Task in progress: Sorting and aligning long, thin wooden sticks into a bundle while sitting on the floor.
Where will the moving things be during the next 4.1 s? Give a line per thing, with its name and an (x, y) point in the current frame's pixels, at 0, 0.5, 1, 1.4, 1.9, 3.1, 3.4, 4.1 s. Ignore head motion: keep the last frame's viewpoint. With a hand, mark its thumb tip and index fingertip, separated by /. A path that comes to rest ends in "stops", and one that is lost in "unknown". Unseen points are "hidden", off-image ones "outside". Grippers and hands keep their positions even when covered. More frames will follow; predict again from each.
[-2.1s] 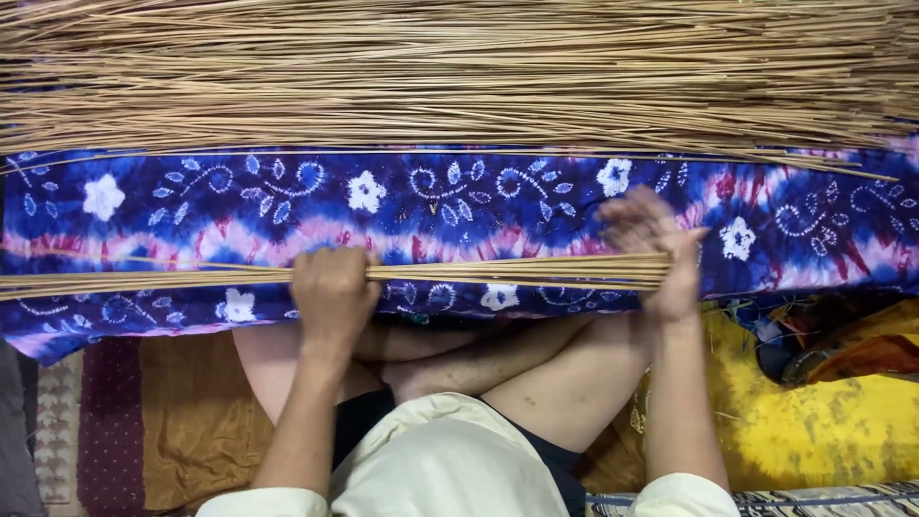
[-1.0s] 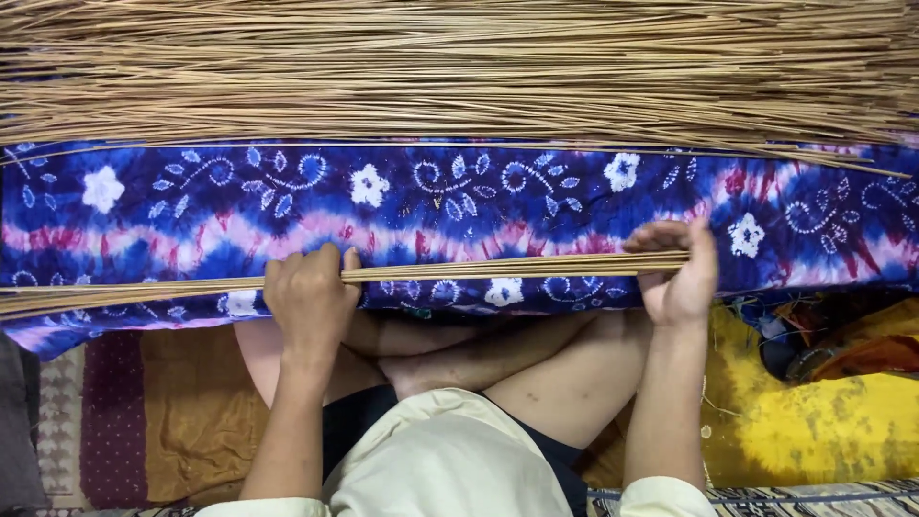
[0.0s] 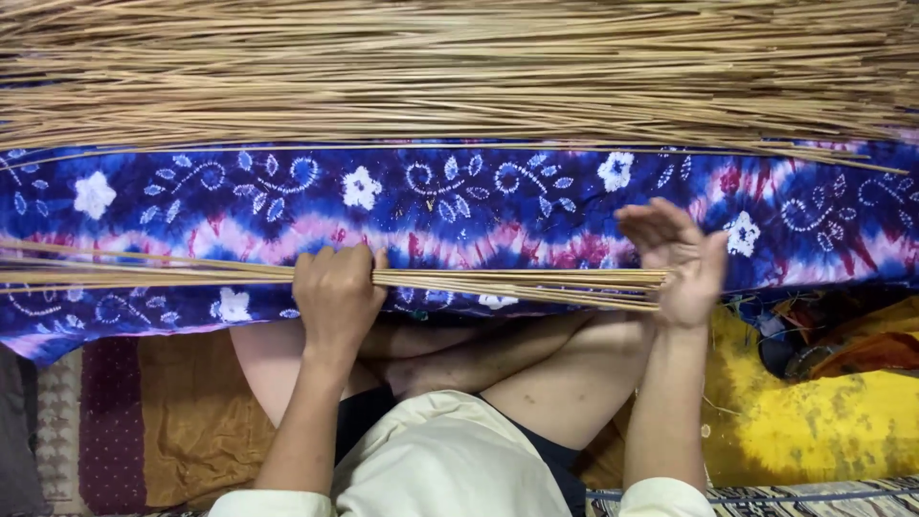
left hand: (376, 247)/(362, 274) (395, 238)/(381, 261) (350, 254)/(334, 273) (348, 253)/(338, 275) (352, 237)/(346, 264) (391, 219)/(377, 200) (402, 197)/(392, 159) (372, 191)/(363, 196)
right hand: (735, 235)/(656, 198) (723, 268)/(680, 215) (735, 247)/(713, 253) (696, 231)/(649, 244) (557, 282)/(573, 249) (584, 217)/(580, 200) (569, 193)/(568, 164) (568, 198)/(566, 187)

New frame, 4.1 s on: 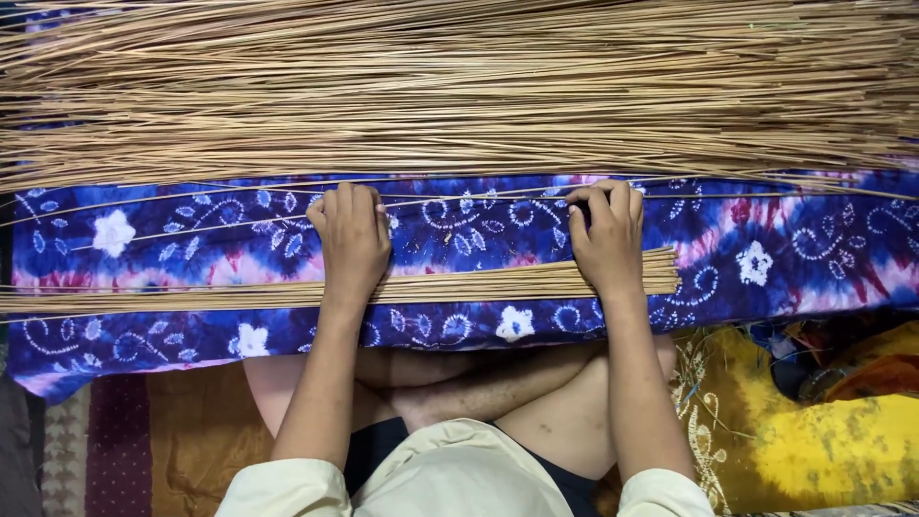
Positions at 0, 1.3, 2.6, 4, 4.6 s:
single thin wooden stick: (424, 201) (368, 305) (400, 287) (423, 296) (399, 303)
single thin wooden stick: (553, 197) (521, 197) stops
left hand: (386, 206)/(377, 210) (386, 307)/(369, 307) (349, 291)/(336, 304) (336, 306)/(336, 326) (355, 303)/(341, 321)
right hand: (571, 212)/(570, 202) (562, 292)/(569, 295) (584, 288)/(585, 286) (563, 315)/(572, 320) (545, 307)/(553, 305)

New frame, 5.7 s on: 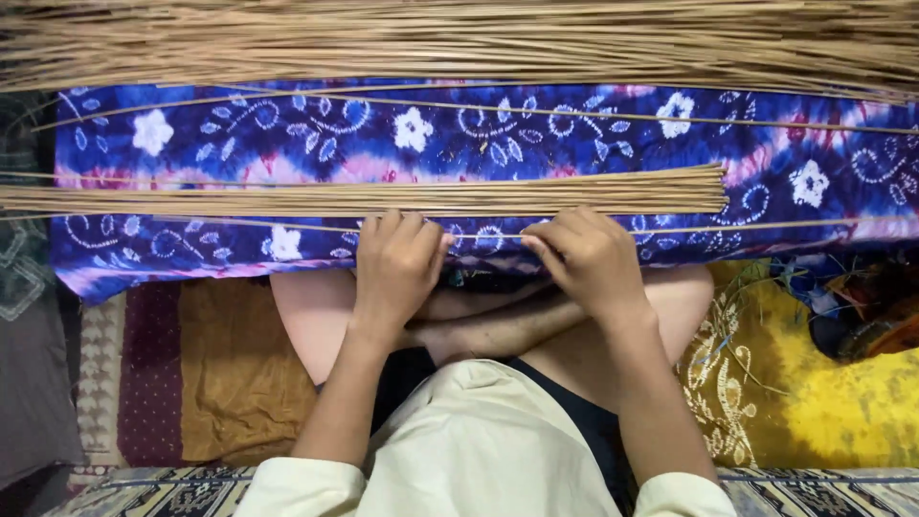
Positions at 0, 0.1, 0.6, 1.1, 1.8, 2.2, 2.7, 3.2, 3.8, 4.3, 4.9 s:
single thin wooden stick: (428, 234) (469, 218) (397, 210) hidden hidden hidden hidden hidden hidden hidden hidden
left hand: (453, 232)/(435, 240) (401, 219)/(390, 232) (380, 200)/(369, 210) (351, 195)/(342, 202) (380, 205)/(360, 175) (388, 206)/(367, 175) (388, 201)/(365, 171) (346, 196)/(331, 203) (361, 188)/(339, 213) (357, 182)/(334, 206) (395, 209)/(342, 200)
right hand: (526, 237)/(533, 236) (566, 221)/(572, 226) (597, 201)/(601, 199) (629, 194)/(634, 191) (667, 221)/(688, 162) (687, 236)/(695, 207) (685, 226)/(699, 200) (679, 189)/(684, 165) (763, 150)/(727, 132) (714, 165)/(709, 135) (703, 155)/(715, 126)

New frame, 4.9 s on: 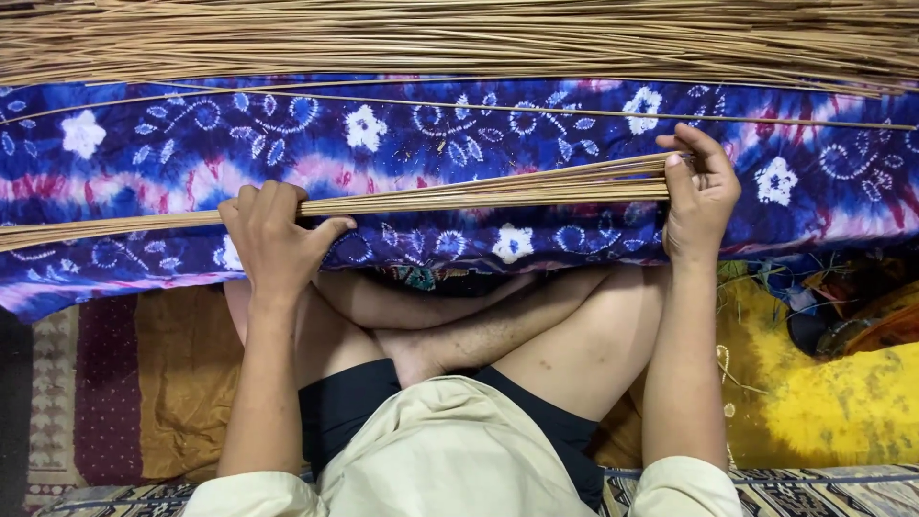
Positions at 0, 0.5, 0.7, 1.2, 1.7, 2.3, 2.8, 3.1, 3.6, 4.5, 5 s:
bundle of thin wooden sticks: (342, 205) (331, 202) (326, 203) (320, 208) (320, 214) (318, 210) (322, 204) (328, 207) (350, 201) (356, 215) (355, 214)
left hand: (363, 215)/(307, 208) (362, 204)/(303, 212) (361, 204)/(301, 208) (359, 209)/(304, 209) (358, 224)/(304, 216) (354, 201)/(304, 213) (352, 207)/(308, 205) (353, 210)/(311, 202) (348, 209)/(314, 195) (397, 221)/(367, 210) (386, 211)/(355, 209)
right hand: (671, 155)/(682, 126) (650, 158)/(642, 161) (639, 158)/(648, 178) (649, 167)/(638, 168) (651, 162)/(639, 155) (682, 172)/(671, 198) (686, 166)/(675, 192) (692, 165)/(678, 192) (700, 172)/(665, 189) (776, 174)/(778, 163) (753, 167)/(685, 161)

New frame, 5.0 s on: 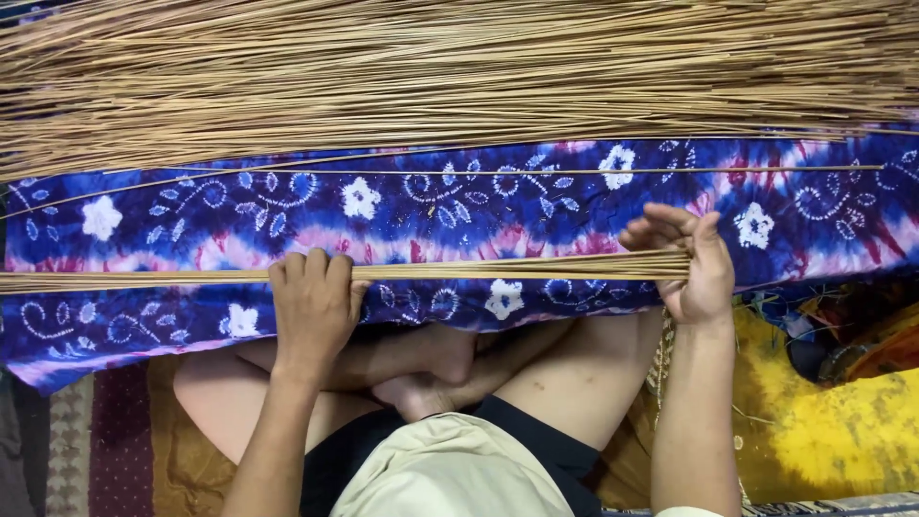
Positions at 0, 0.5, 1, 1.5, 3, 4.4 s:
bundle of thin wooden sticks: (345, 271) (344, 268) (332, 272) (345, 269) (315, 282) (324, 282)
left hand: (372, 271)/(343, 270) (379, 274)/(359, 260) (370, 265)/(348, 274) (401, 269)/(380, 257) (377, 248)/(366, 274) (366, 247)/(349, 279)
right hand: (718, 215)/(654, 210) (734, 210)/(658, 201) (760, 217)/(711, 181) (727, 237)/(675, 205) (746, 240)/(709, 203) (550, 291)/(569, 265)

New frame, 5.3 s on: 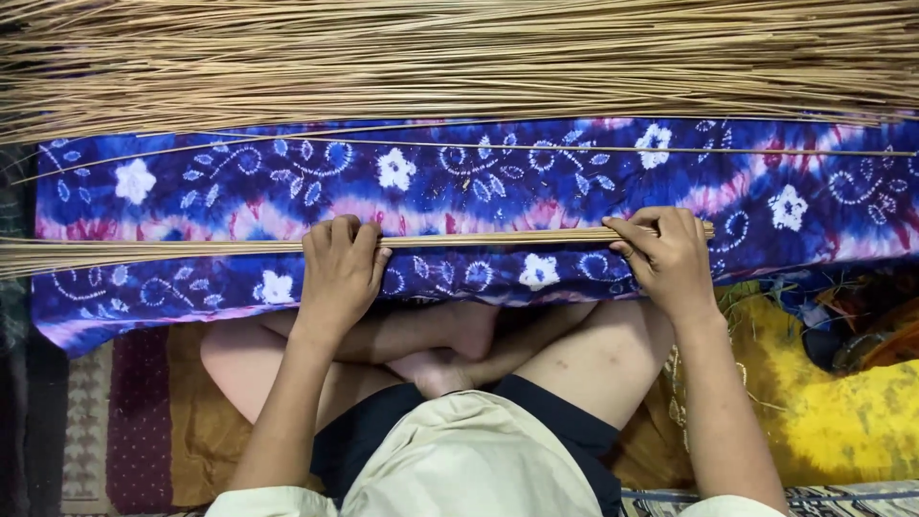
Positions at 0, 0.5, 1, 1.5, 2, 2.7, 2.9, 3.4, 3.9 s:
single thin wooden stick: (551, 148) (551, 148) (552, 174) (543, 180) (482, 253) (460, 261) (422, 252) (446, 257) (425, 257)
left hand: (391, 253)/(375, 236) (405, 207)/(400, 186) (391, 175)/(382, 168) (378, 183)/(364, 188) (397, 257)/(388, 267) (427, 262)/(414, 276) (387, 252)/(372, 264) (397, 258)/(388, 260) (400, 258)/(391, 263)
right hand: (611, 241)/(609, 222) (624, 197)/(613, 179) (622, 180)/(617, 176) (636, 176)/(640, 174) (549, 243)/(565, 244) (538, 262)/(545, 260) (590, 251)/(593, 251) (556, 263)/(555, 261) (546, 258)/(546, 260)

